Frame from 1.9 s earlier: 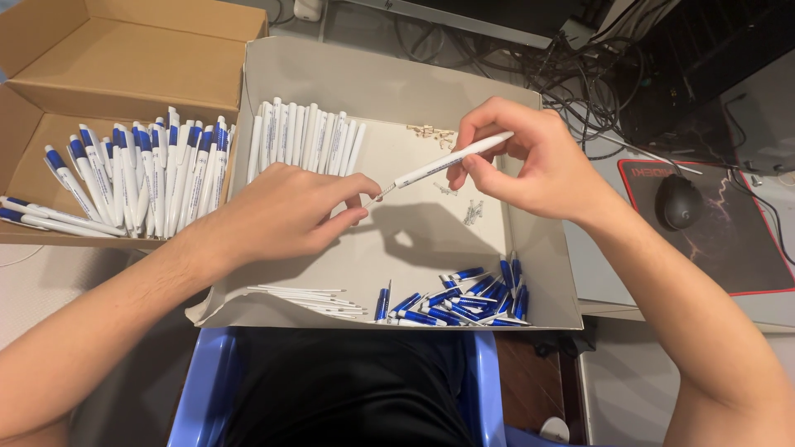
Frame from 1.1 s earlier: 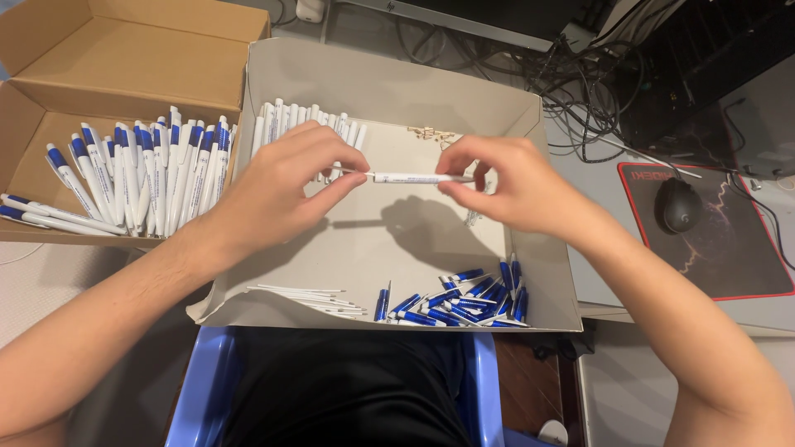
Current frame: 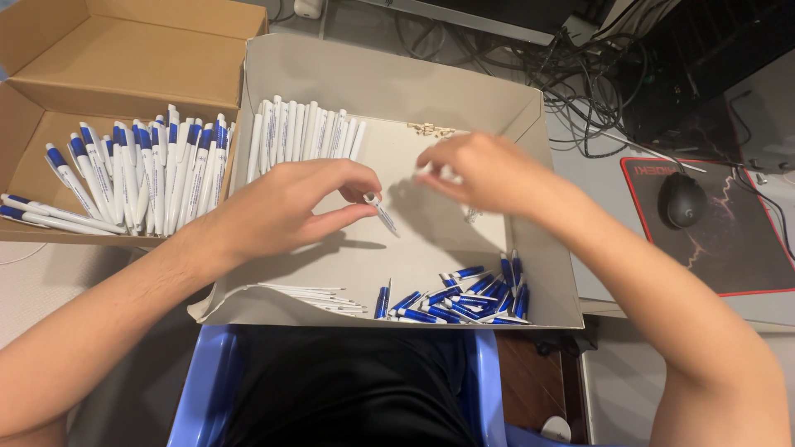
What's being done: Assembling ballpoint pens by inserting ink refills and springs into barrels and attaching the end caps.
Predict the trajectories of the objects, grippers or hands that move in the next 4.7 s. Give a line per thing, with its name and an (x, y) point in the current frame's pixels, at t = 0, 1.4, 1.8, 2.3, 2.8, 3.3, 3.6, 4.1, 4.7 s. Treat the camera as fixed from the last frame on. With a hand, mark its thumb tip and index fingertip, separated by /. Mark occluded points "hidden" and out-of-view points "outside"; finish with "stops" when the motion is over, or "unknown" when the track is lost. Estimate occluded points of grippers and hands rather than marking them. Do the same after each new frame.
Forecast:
white pen barrel: (384, 217) (374, 240) (375, 239) (375, 236) (374, 238) (372, 241) (372, 241) (375, 237) (378, 236)
small beige pen click insert: hidden hidden hidden (419, 178) (387, 220) (376, 227) (378, 227) stops
left hand: (367, 211)/(380, 192) (364, 234)/(371, 222) (364, 235)/(377, 218) (363, 235)/(371, 221) (370, 236)/(377, 231) (367, 237)/(369, 241) (368, 235)/(368, 241) (372, 236)/(377, 237) (372, 232)/(378, 233)
right hand: (422, 181)/(420, 176) (426, 142)/(426, 140) (426, 150)/(425, 149) (430, 176)/(413, 174) (404, 216)/(384, 222) (392, 221)/(379, 228) (398, 226)/(384, 232) (408, 220)/(396, 213) (476, 273)/(466, 265)

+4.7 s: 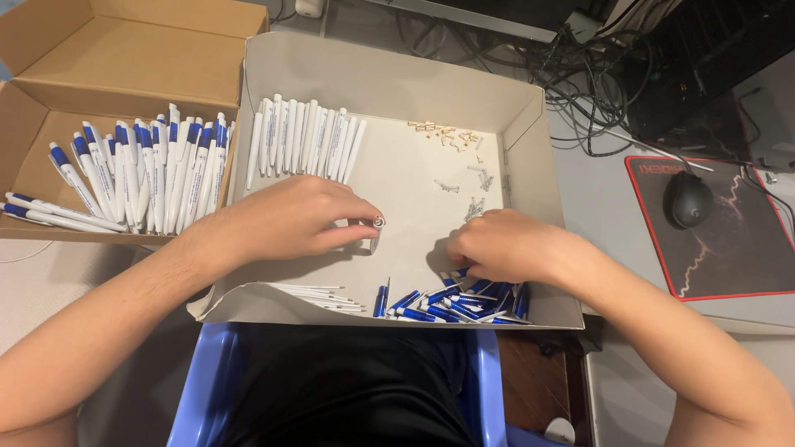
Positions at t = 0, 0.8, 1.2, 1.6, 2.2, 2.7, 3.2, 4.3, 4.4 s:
white pen barrel: (375, 235) (383, 184) (380, 200) (382, 207) (379, 221) (380, 217) (385, 216) (382, 226) (382, 226)
blue pen cap with white clip: hidden (487, 200) (465, 196) (453, 208) (437, 224) (434, 224) (437, 220) (429, 225) (430, 224)
left hand: (369, 231)/(376, 232) (384, 202)/(383, 195) (386, 209)/(391, 207) (385, 215)/(387, 217) (391, 233)/(389, 225) (397, 226)/(401, 215) (387, 222)/(397, 224) (386, 237)/(389, 235) (386, 236)/(391, 235)
right hand: (475, 272)/(466, 265) (482, 205)/(479, 189) (470, 208)/(470, 193) (460, 217)/(460, 207) (444, 230)/(442, 218) (443, 236)/(440, 220) (440, 232)/(441, 219) (437, 232)/(434, 224) (436, 233)/(434, 224)

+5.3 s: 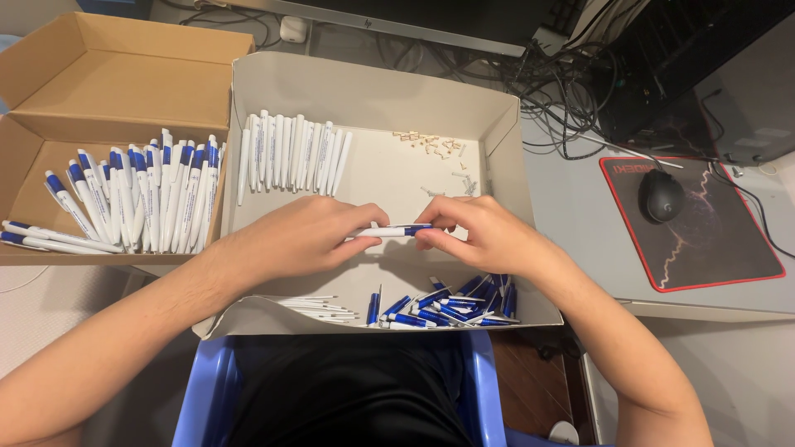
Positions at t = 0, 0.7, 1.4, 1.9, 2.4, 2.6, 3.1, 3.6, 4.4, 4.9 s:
white pen barrel: (366, 232) (374, 230) (382, 235) (381, 231) (391, 232) (391, 229) (388, 235) (388, 240) (382, 241) (390, 246)
blue pen cap with white clip: (417, 230) (417, 229) (417, 236) (418, 231) (420, 232) (421, 230) (423, 234) (421, 241) stops
left hand: (370, 241)/(378, 231) (374, 240)/(397, 226) (385, 242)/(398, 231) (384, 236)/(391, 232) (390, 237)/(410, 222) (385, 236)/(398, 227) (387, 244)/(391, 238) (387, 246)/(382, 247) (386, 256)/(391, 240) (384, 253)/(399, 237)
right hand: (420, 236)/(418, 232) (422, 233)/(418, 234) (423, 227)/(428, 252) (421, 240)/(420, 247) (427, 231)/(437, 260) (424, 240)/(435, 252) (428, 240)/(424, 243) (426, 242)/(440, 261) (428, 247)/(434, 258) (428, 241)/(446, 273)

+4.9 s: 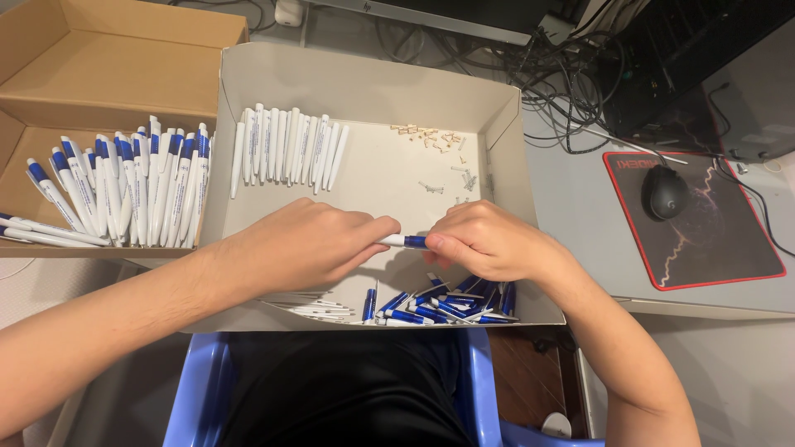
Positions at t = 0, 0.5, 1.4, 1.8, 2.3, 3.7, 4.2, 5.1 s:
left hand: (380, 247)/(396, 231) (384, 247)/(375, 244) (382, 242)/(388, 233) (388, 245)/(383, 241) (383, 231)/(384, 234) (389, 253)/(397, 233) (386, 247)/(390, 238) (387, 245)/(384, 244)
right hand: (426, 235)/(444, 268) (424, 246)/(413, 236) (423, 242)/(418, 239) (425, 237)/(428, 254) (424, 239)/(422, 239) (427, 239)/(442, 265) (424, 245)/(421, 245) (429, 239)/(426, 254)

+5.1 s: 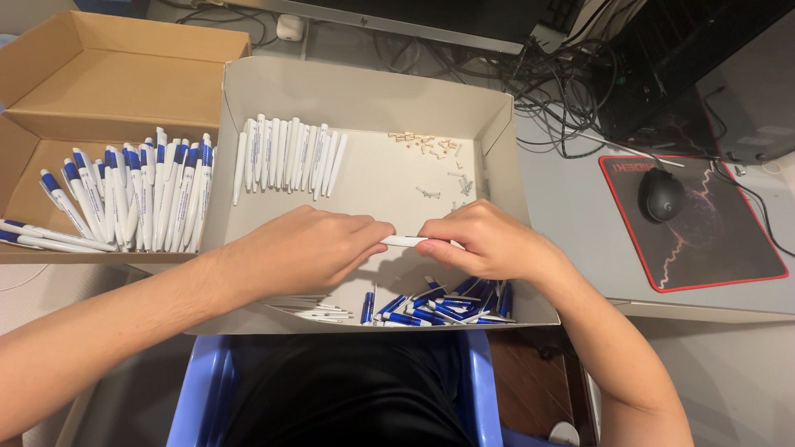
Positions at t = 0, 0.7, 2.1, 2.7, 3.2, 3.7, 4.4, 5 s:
white pen barrel: (386, 240) (339, 205) (162, 209) stops
blue pen cap with white clip: (416, 241) (365, 150) (174, 156) stops
thin white ink refill: hidden hidden hidden hidden hidden hidden (332, 223) (346, 206)
left hand: (382, 245)/(380, 246) (345, 187)/(360, 189) (174, 193)/(162, 154) (251, 209)/(238, 196) (297, 304)/(295, 291) (298, 292)/(294, 288) (318, 227)/(328, 224) (306, 206)/(325, 209)
right hand: (424, 240)/(421, 256) (419, 242)/(423, 253) (420, 250)/(426, 260) (419, 249)/(425, 261) (423, 246)/(421, 261) (423, 247)/(422, 263) (438, 188)/(433, 189) (444, 174)/(444, 174)

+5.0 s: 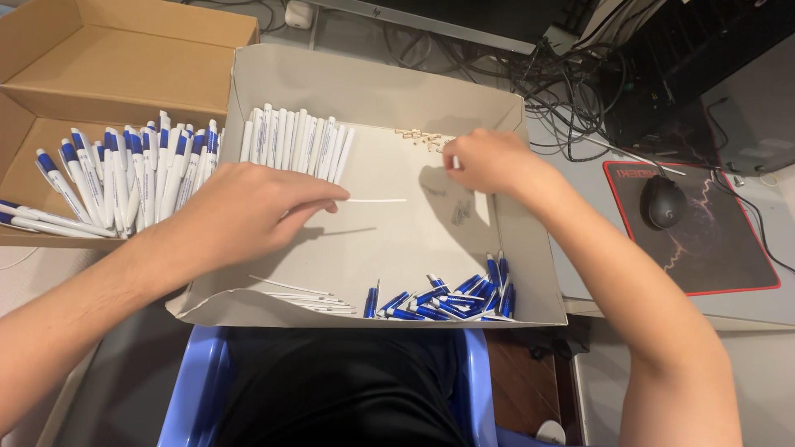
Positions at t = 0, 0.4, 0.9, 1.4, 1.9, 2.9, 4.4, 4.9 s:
thin white ink refill: (358, 201) (348, 190) (350, 184) (328, 173) (345, 201) (371, 231) (433, 175) (433, 181)
small metal spring: hidden hidden hidden (408, 232) (395, 249) (405, 248) (452, 194) (453, 197)
left hand: (318, 200)/(336, 204) (307, 193)/(317, 191) (310, 197)/(319, 195) (340, 203)/(343, 205) (380, 244)/(385, 262) (372, 235)/(369, 235) (325, 137)/(319, 125) (332, 148)/(314, 142)
right hand: (454, 173)/(453, 172) (471, 168)/(470, 166) (446, 165)/(452, 160) (413, 242)/(413, 241) (404, 258)/(406, 257) (415, 259)/(415, 256) (467, 212)/(462, 208) (467, 212)/(458, 207)

